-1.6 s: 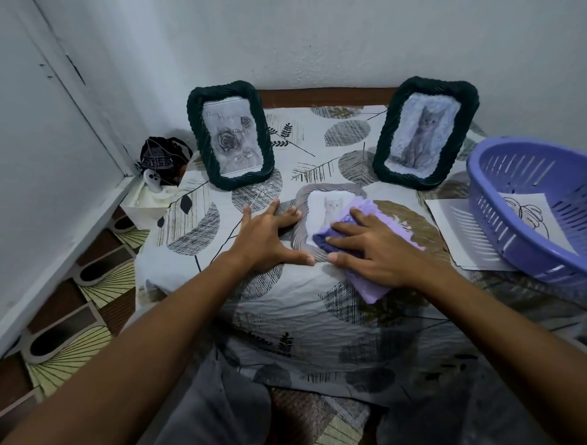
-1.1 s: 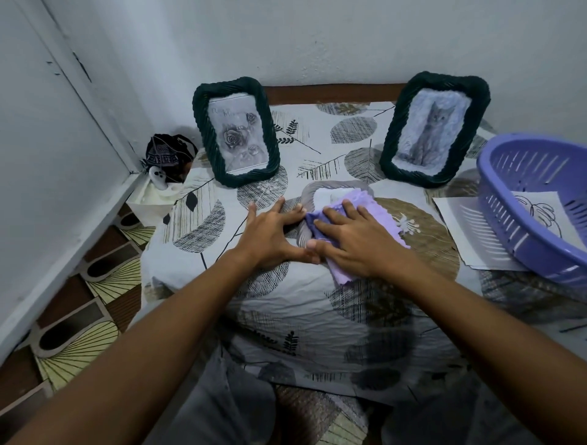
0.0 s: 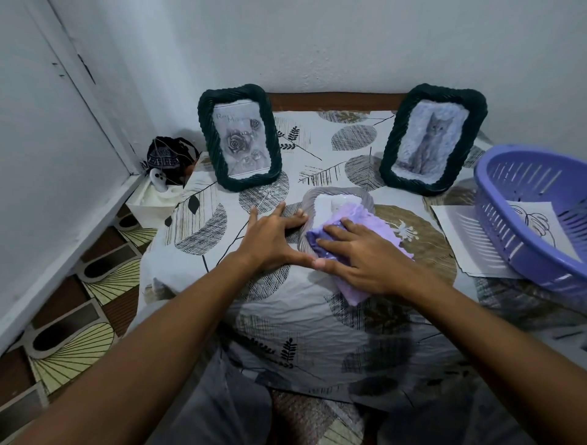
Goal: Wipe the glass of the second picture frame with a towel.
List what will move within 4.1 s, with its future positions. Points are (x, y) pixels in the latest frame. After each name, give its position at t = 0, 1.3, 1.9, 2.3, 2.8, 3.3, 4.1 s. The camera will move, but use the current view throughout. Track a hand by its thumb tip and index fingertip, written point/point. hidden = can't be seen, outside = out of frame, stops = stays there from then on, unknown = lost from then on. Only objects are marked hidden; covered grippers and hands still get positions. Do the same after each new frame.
purple towel: (358, 243) (357, 237) (360, 239) (358, 242) (357, 241) (358, 243) (358, 230)
left hand: (320, 262)/(307, 210) (320, 266)/(309, 212) (302, 284)/(306, 211) (303, 284)/(306, 211) (305, 283)/(307, 212) (305, 284)/(308, 213) (314, 264)/(308, 210)
right hand: (318, 262)/(314, 236) (333, 246)/(322, 227) (337, 263)/(326, 232) (326, 265)/(321, 237) (316, 260)/(319, 240) (320, 253)/(316, 239) (350, 241)/(351, 210)

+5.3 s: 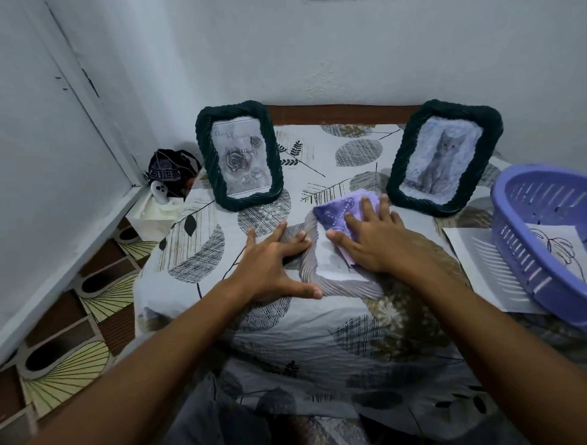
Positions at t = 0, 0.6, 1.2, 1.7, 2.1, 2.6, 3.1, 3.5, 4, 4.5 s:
purple towel: (350, 220) (347, 217) (337, 216) (374, 243) (371, 224) (372, 259) (370, 256) (365, 230) (341, 258) (341, 265)
left hand: (323, 295)/(312, 234) (325, 296)/(313, 233) (324, 295)/(316, 230) (325, 295)/(312, 233) (323, 296)/(312, 234) (326, 296)/(312, 234) (325, 297)/(312, 234) (324, 297)/(313, 235) (314, 306)/(312, 237) (299, 308)/(310, 236)
right hand: (331, 232)/(345, 210) (318, 226)/(328, 214) (310, 234)/(325, 209) (333, 257)/(361, 230) (332, 225)/(356, 219) (367, 246)/(377, 277) (358, 256)/(360, 248) (349, 219)/(353, 224) (339, 270)/(329, 257) (337, 292)/(327, 266)

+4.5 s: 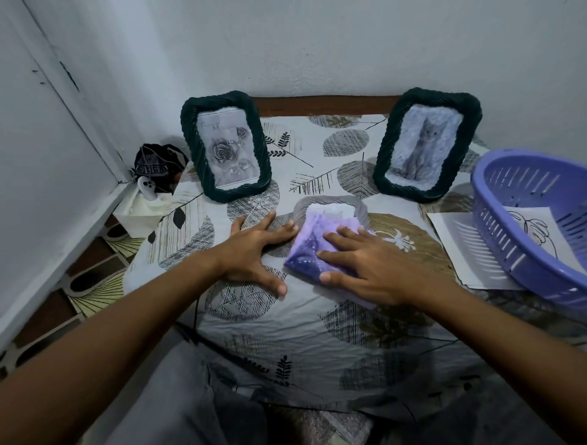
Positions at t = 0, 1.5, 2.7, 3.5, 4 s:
purple towel: (328, 250) (351, 232) (360, 241) (359, 239) (358, 221)
left hand: (288, 292)/(299, 224) (291, 286)/(300, 225) (293, 285)/(300, 225) (292, 282)/(300, 224) (295, 278)/(300, 223)
right hand: (324, 274)/(315, 252) (317, 263)/(332, 227) (312, 281)/(310, 256) (307, 272)/(312, 257) (304, 254)/(304, 228)

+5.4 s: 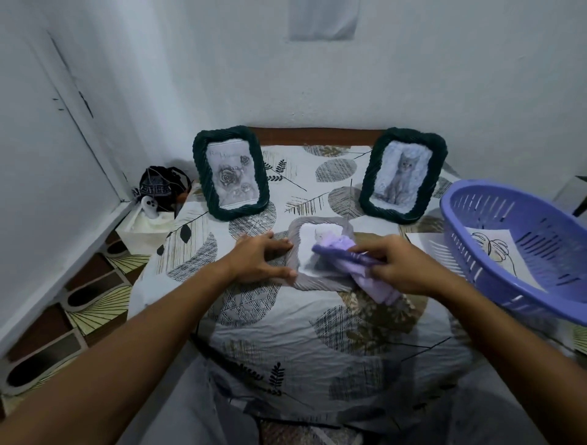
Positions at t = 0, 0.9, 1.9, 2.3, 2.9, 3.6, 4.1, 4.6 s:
purple towel: (353, 262) (226, 236) (208, 248) stops
grey picture frame with cat drawing: (320, 253) (319, 253) (319, 253) (319, 253) (321, 233) (318, 207) (315, 189) (318, 167)
left hand: (299, 274)/(294, 244) (197, 216)/(208, 222) (203, 172)/(210, 205) (292, 203)/(296, 224) (287, 212)/(289, 213) (287, 187)/(291, 185) (284, 166)/(301, 172) (293, 136)/(305, 156)
right hand: (368, 270)/(343, 255) (253, 229)/(244, 219) (309, 200)/(294, 228) (372, 204)/(356, 231) (356, 233)/(349, 213) (346, 216)/(344, 207) (342, 197)/(340, 188) (346, 164)/(339, 163)

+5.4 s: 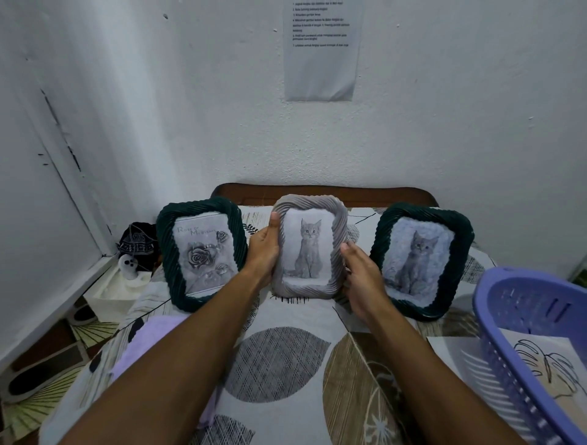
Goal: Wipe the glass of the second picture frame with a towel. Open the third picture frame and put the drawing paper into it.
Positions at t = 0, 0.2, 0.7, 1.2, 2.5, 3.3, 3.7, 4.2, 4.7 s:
green picture frame with cat drawing: (420, 261) (420, 261) (420, 261) (419, 262) (294, 307) (319, 348) (310, 370) (308, 367) (306, 368)
left hand: (277, 211)/(291, 231) (275, 211)/(286, 234) (333, 222)/(309, 202) (402, 212)/(382, 215) (231, 260)/(240, 251) (267, 290)/(278, 298) (256, 331)/(264, 342) (271, 317)/(264, 331) (280, 312)/(266, 317)
right hand: (340, 247)/(341, 238) (334, 251)/(345, 239) (363, 249)/(393, 232) (452, 226)/(477, 232) (348, 320)/(343, 295) (378, 288)/(357, 297) (352, 341)/(346, 334) (342, 326)/(349, 337) (331, 313)/(343, 325)

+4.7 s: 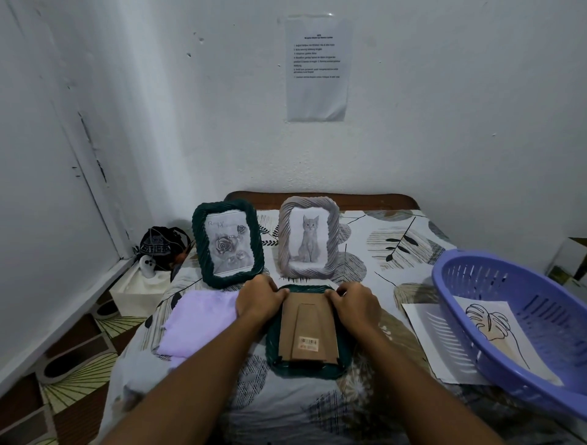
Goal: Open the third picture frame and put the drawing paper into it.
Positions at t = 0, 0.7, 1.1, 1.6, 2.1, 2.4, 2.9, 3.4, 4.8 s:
left hand: (288, 286)/(277, 291) (289, 291)/(278, 301) (311, 319)/(284, 308) (311, 363)/(279, 341) (285, 355)/(263, 335) (282, 346)/(261, 324) (272, 345)/(240, 312) (279, 344)/(237, 310) (272, 287)/(271, 292)
right hand: (327, 286)/(337, 296) (326, 288)/(335, 299) (314, 315)/(342, 290) (325, 352)/(351, 325) (335, 353)/(354, 335) (336, 350)/(352, 338) (343, 347)/(350, 341) (339, 346)/(370, 324) (339, 364)/(347, 325)

